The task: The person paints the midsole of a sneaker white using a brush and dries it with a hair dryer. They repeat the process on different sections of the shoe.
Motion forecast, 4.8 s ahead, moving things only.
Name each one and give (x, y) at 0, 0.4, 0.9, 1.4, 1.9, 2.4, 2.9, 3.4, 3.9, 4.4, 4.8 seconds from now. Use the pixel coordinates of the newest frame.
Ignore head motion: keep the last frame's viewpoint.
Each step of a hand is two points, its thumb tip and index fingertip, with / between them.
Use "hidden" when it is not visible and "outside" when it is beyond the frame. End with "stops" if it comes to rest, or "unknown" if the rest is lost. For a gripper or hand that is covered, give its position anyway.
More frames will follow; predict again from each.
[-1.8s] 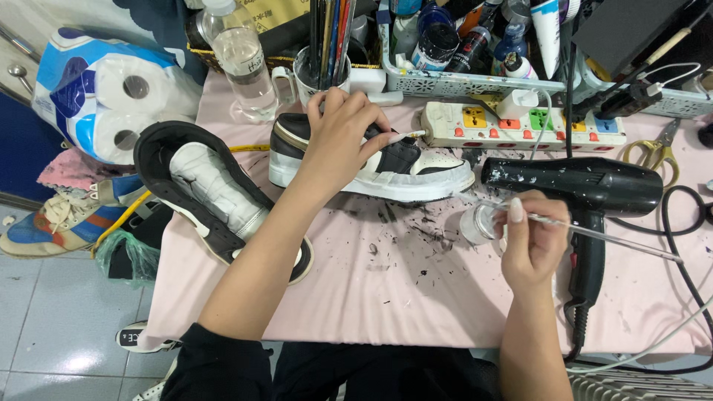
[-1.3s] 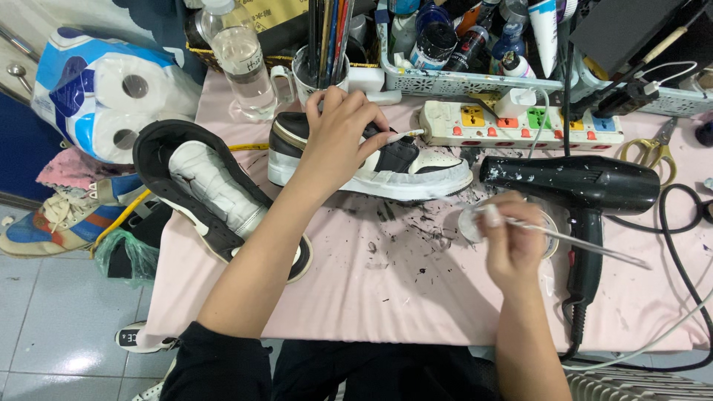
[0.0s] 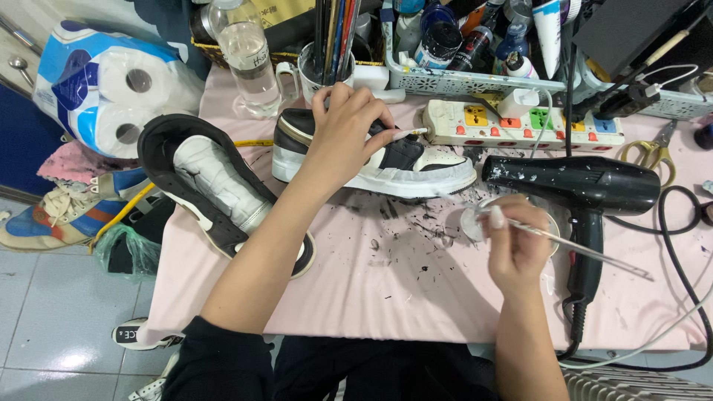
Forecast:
long clear-handled paintbrush: (548, 236) (526, 249) (517, 254) (501, 256) (540, 240) (606, 192) (558, 202) (552, 212) (571, 213) (572, 233) (565, 215)
right hand: (494, 211)/(502, 211) (473, 209)/(481, 211) (469, 210)/(480, 213) (451, 215)/(461, 216) (486, 211)/(492, 210) (577, 169)/(573, 196) (503, 188)/(509, 196) (500, 193)/(507, 203) (528, 192)/(535, 202) (527, 196)/(536, 203) (515, 192)/(519, 203)

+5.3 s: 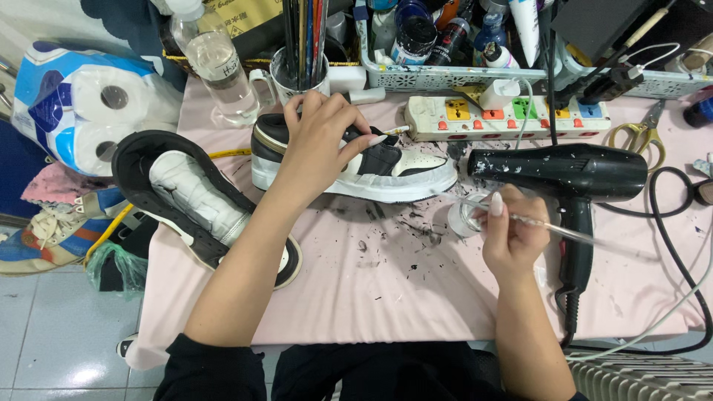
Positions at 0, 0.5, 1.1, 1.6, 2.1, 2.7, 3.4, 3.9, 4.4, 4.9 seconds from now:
black and white sneaker with white-painted midsole: (355, 160) (340, 188) (341, 195) (344, 186) (365, 192) (412, 98) (406, 108) (409, 108) (418, 85) (417, 69)
long clear-handled paintbrush: (546, 225) (606, 215) (567, 212) (575, 213) (574, 210) (587, 216) (525, 215) (554, 220) (600, 242) (600, 269)
left hand: (376, 141)/(362, 133) (347, 204)/(340, 194) (304, 161)/(235, 129) (322, 137)/(283, 107) (345, 132)/(355, 119) (411, 50)/(440, 14) (427, 76)/(408, 58) (418, 28)/(400, 11) (365, 8)/(363, 16) (341, 20)/(353, 18)
right hand: (500, 198)/(508, 209) (562, 190)/(565, 201) (529, 200)/(532, 208) (527, 201)/(533, 208) (530, 200)/(534, 208) (546, 199)/(544, 207) (496, 211)/(503, 212) (513, 206)/(522, 210) (557, 215)/(566, 218) (578, 222)/(603, 233)

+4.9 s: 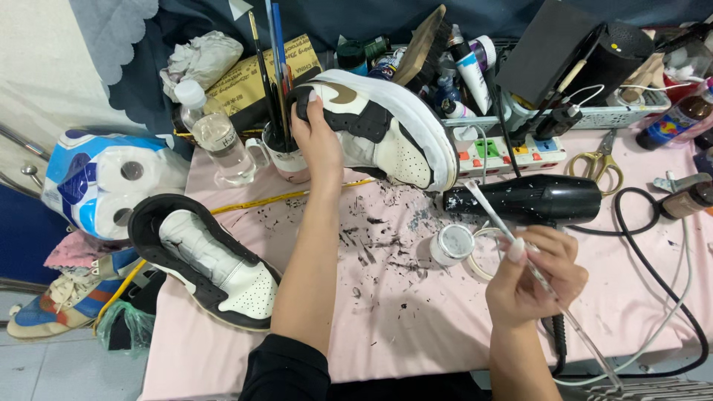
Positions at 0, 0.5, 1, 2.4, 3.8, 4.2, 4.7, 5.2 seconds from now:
long clear-handled paintbrush: (540, 281) (518, 220) (514, 210) (516, 203) (510, 276) (517, 260) (522, 280) (487, 274)
right hand: (517, 242)/(537, 249) (475, 170)/(489, 182) (473, 164)/(485, 176) (468, 159)/(482, 170) (478, 229)/(491, 241) (482, 208)/(498, 222) (490, 237)/(502, 248) (460, 234)/(471, 244)

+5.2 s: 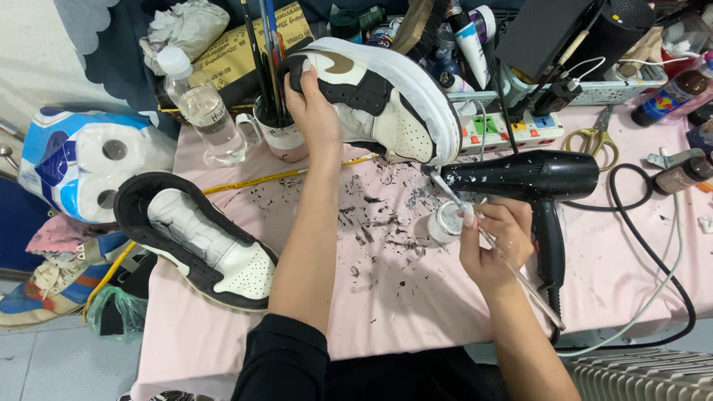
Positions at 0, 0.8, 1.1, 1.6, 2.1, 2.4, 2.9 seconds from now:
long clear-handled paintbrush: (497, 251) (508, 230) (490, 249) (511, 229) (494, 252) (517, 243) (491, 252)
right hand: (468, 210)/(481, 220) (482, 184)/(497, 197) (465, 208)/(478, 218) (485, 183)/(498, 197) (467, 208)/(477, 220) (486, 192)/(499, 208) (468, 207)/(481, 222)

